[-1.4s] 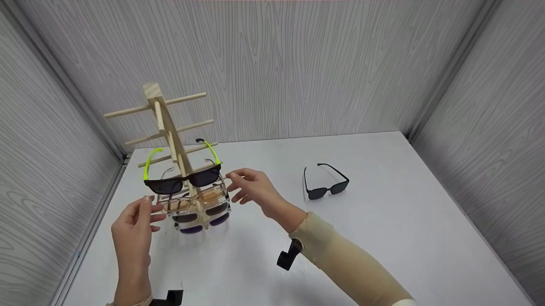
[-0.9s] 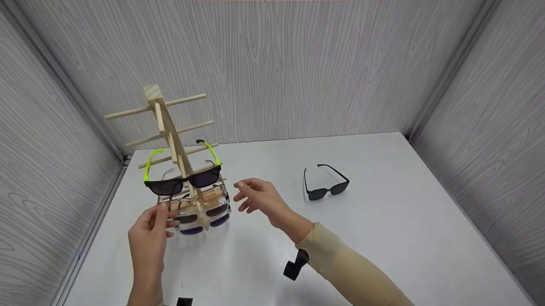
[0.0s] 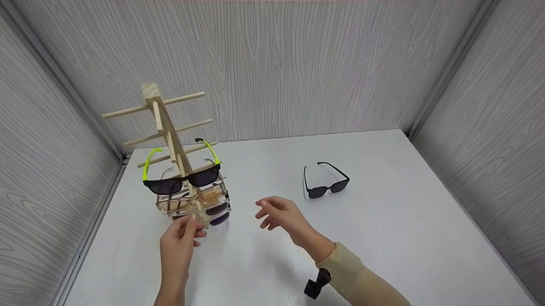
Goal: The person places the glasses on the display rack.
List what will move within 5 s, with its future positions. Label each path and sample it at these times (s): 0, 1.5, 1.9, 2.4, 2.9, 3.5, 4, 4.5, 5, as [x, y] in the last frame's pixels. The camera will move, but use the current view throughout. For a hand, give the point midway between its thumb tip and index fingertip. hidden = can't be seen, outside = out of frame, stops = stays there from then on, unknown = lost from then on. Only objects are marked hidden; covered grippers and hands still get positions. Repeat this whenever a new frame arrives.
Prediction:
left hand: [194, 211] [239, 218] [250, 217] [267, 216] [284, 214] [294, 211] [299, 205] [299, 196] [302, 191]
right hand: [256, 200] [304, 207] [316, 207] [330, 206] [342, 200] [350, 194] [356, 186] [356, 178] [354, 174]

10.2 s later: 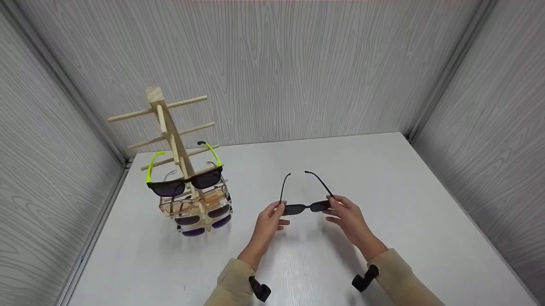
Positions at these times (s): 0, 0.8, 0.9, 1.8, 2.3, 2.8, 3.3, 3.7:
black sunglasses: [307, 207] [301, 203] [300, 202] [292, 197] [286, 195] [276, 193] [267, 190] [256, 185]
left hand: [281, 199] [272, 194] [271, 194] [261, 188] [254, 186] [242, 185] [232, 184] [218, 182]
right hand: [324, 195] [319, 190] [319, 190] [315, 185] [310, 182] [301, 180] [293, 175] [281, 168]

